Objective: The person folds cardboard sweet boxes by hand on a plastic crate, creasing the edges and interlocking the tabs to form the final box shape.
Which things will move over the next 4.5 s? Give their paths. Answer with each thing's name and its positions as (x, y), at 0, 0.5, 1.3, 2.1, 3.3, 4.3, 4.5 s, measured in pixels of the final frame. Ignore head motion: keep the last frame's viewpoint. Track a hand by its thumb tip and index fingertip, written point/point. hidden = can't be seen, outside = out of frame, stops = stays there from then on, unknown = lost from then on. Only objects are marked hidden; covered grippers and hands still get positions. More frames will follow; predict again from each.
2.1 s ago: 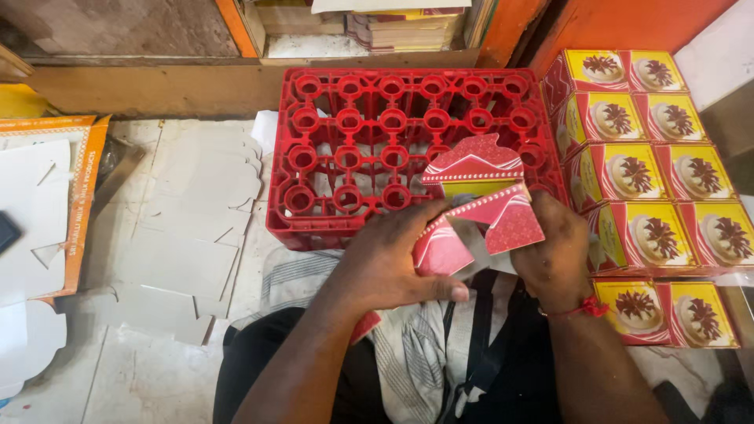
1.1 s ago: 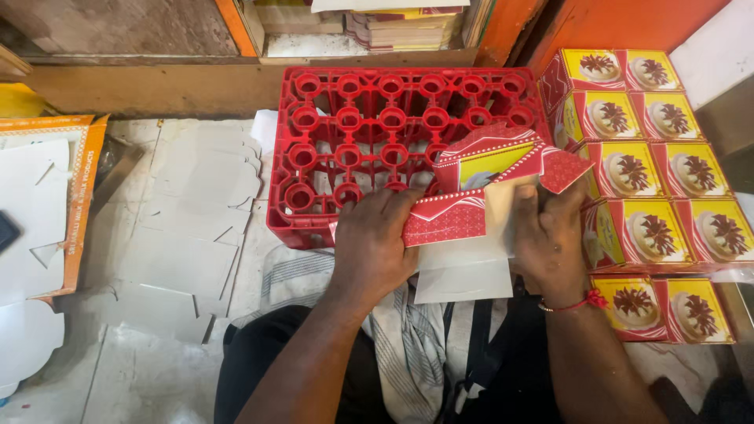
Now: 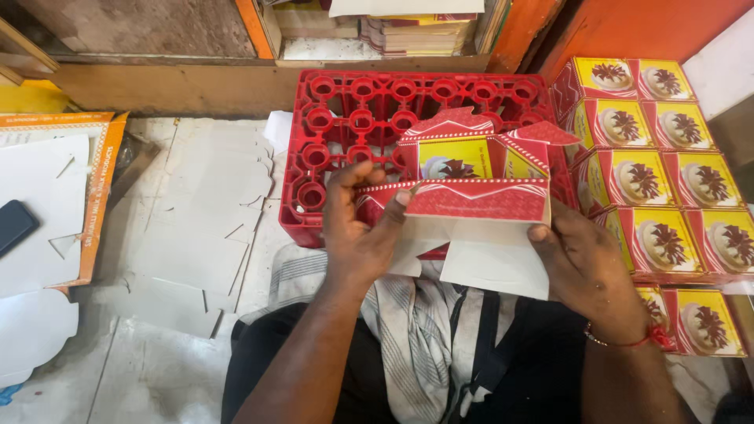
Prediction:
red and yellow cardboard sweet box: (471, 200) (496, 177) (467, 180) (446, 201) (425, 196) (430, 191) (429, 189)
left hand: (409, 198)/(369, 162) (411, 212)/(393, 165) (459, 247)/(463, 227) (455, 232)/(446, 211) (457, 240)/(446, 191) (466, 253)/(461, 239) (464, 248)/(453, 236)
right hand: (534, 226)/(531, 202) (562, 216)/(563, 199) (517, 250)/(509, 245) (538, 218)/(529, 211) (515, 231)/(517, 226) (492, 243)/(493, 237) (504, 233)/(507, 231)

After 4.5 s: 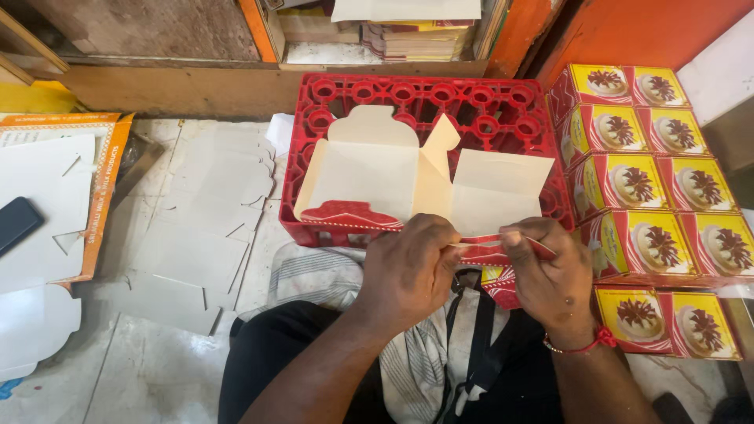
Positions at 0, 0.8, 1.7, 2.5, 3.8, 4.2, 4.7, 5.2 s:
red and yellow cardboard sweet box: (430, 191) (430, 207) (444, 220) (445, 255) (464, 271) (380, 173) (493, 160) (528, 166)
left hand: (464, 248)/(454, 237) (463, 281)/(455, 252) (457, 289)/(448, 270) (427, 220)/(419, 208) (464, 266)/(456, 247) (485, 266)/(460, 219) (471, 267)/(468, 225) (427, 227)/(419, 204)
right hand: (504, 235)/(507, 234) (475, 260)/(491, 254) (523, 213)/(553, 179) (487, 241)/(481, 239) (484, 251)/(495, 244) (491, 273)/(493, 251) (483, 237)/(492, 201) (556, 202)/(535, 194)

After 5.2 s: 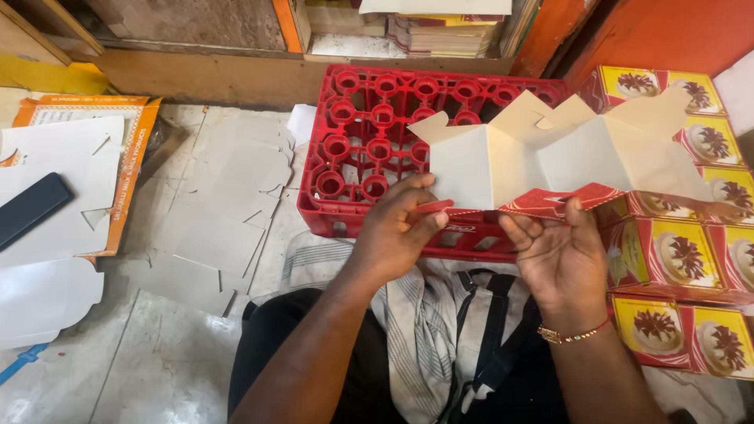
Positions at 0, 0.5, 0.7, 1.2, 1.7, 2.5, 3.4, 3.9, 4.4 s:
red and yellow cardboard sweet box: (554, 163) (553, 166) (553, 165) (549, 149) (508, 184) (454, 148) (477, 146) (497, 151) (488, 146)
left hand: (445, 220)/(439, 196) (461, 234)/(459, 218) (461, 237)/(458, 221) (472, 245)/(459, 211) (448, 222)/(435, 179) (434, 214)/(409, 174) (454, 231)/(427, 167) (460, 235)/(435, 166) (465, 240)/(437, 172)
right hand: (580, 201)/(559, 192) (499, 220)/(514, 196) (498, 220)/(515, 201) (489, 224)/(510, 199) (543, 216)/(520, 191) (474, 240)/(493, 229) (487, 232)/(502, 225) (486, 228)/(496, 227) (476, 241)/(483, 225)

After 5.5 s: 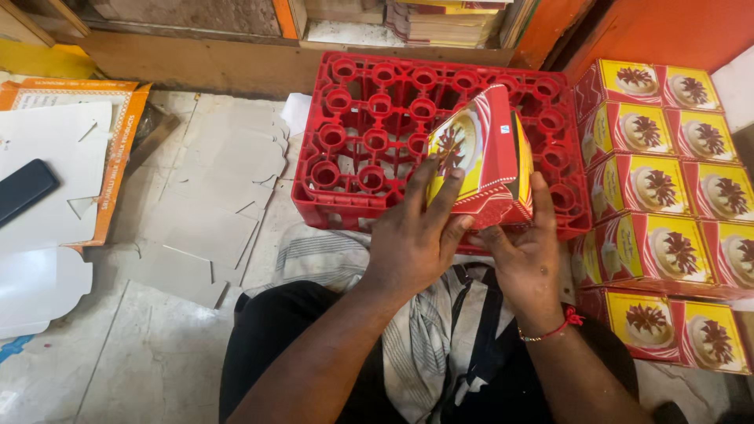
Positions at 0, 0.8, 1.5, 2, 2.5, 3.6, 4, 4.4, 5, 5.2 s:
red and yellow cardboard sweet box: (481, 159) (478, 182) (494, 220) (497, 221) (464, 219) (469, 234) (462, 201) (462, 188) (461, 181) (462, 181)
left hand: (471, 217)/(455, 171) (456, 204)/(433, 174) (463, 220)/(467, 175) (455, 218)/(472, 172) (426, 193)/(441, 157) (436, 195)/(434, 153) (454, 217)/(446, 178) (454, 204)/(439, 169) (440, 199)/(434, 163) (440, 199)/(434, 162)
right hand: (485, 223)/(534, 174) (465, 236)/(506, 191) (516, 238)/(536, 175) (511, 248)/(537, 176) (451, 275)/(497, 213) (504, 244)/(502, 179) (517, 208)/(515, 178) (483, 237)/(485, 198) (480, 224)/(485, 191) (477, 221)/(485, 192)

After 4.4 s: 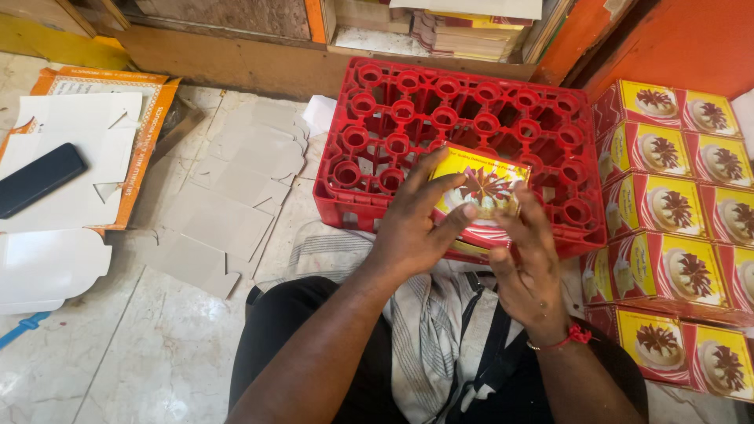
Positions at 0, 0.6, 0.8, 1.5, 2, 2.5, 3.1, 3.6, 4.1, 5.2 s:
red and yellow cardboard sweet box: (481, 198) (479, 191) (480, 192) (479, 189) (481, 181) (562, 225) outside outside hidden hidden
flat die-cut cardboard box blank: (233, 198) (233, 198) (233, 198) (233, 198) (233, 198) (233, 198) (233, 198) (233, 198) (246, 198) (205, 172)
left hand: (473, 214)/(458, 179) (457, 208)/(452, 173) (457, 208)/(453, 172) (457, 215)/(452, 170) (460, 211)/(450, 164) (507, 263)/(517, 225) (508, 279)/(512, 238) (489, 265)/(487, 223) (251, 279)/(228, 263) (135, 234)/(123, 243)
right hand: (499, 248)/(503, 209) (496, 235)/(503, 203) (492, 232)/(502, 204) (492, 229)/(505, 199) (486, 231)/(515, 189) (542, 278)/(602, 232) (750, 397)/outside (695, 359)/outside (484, 215)/(510, 184) (395, 195)/(406, 177)

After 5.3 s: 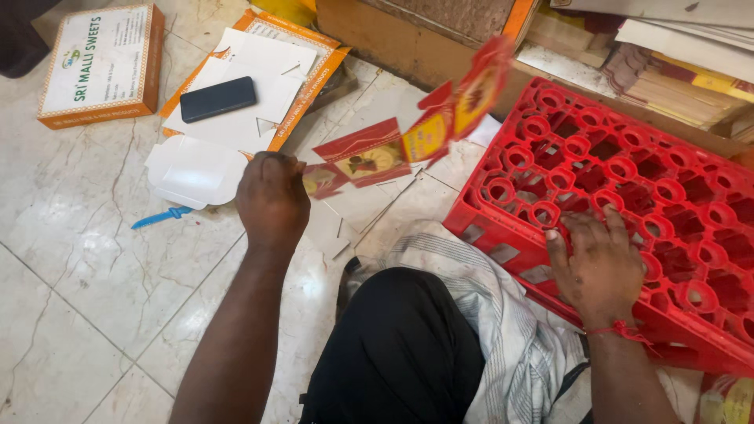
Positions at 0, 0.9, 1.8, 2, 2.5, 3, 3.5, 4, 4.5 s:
flat die-cut cardboard box blank: (401, 141) (591, 230) (591, 185) (585, 182) (597, 169) (600, 166) (603, 152) (607, 157) (596, 156)
left hand: (299, 164)/(289, 168) (489, 148)/(492, 131) (547, 191)/(535, 165) (576, 275)/(577, 233) (589, 270)/(571, 259) (583, 281)/(586, 258) (588, 255)/(585, 249) (597, 250)/(580, 239) (587, 245)/(571, 234)
right hand: (553, 233)/(568, 218) (728, 303)/(729, 265) (679, 298)/(665, 245) (644, 300)/(649, 244) (607, 276)/(611, 265) (602, 261)/(623, 268) (625, 257)/(623, 247) (622, 253)/(636, 260) (626, 259)/(646, 261)

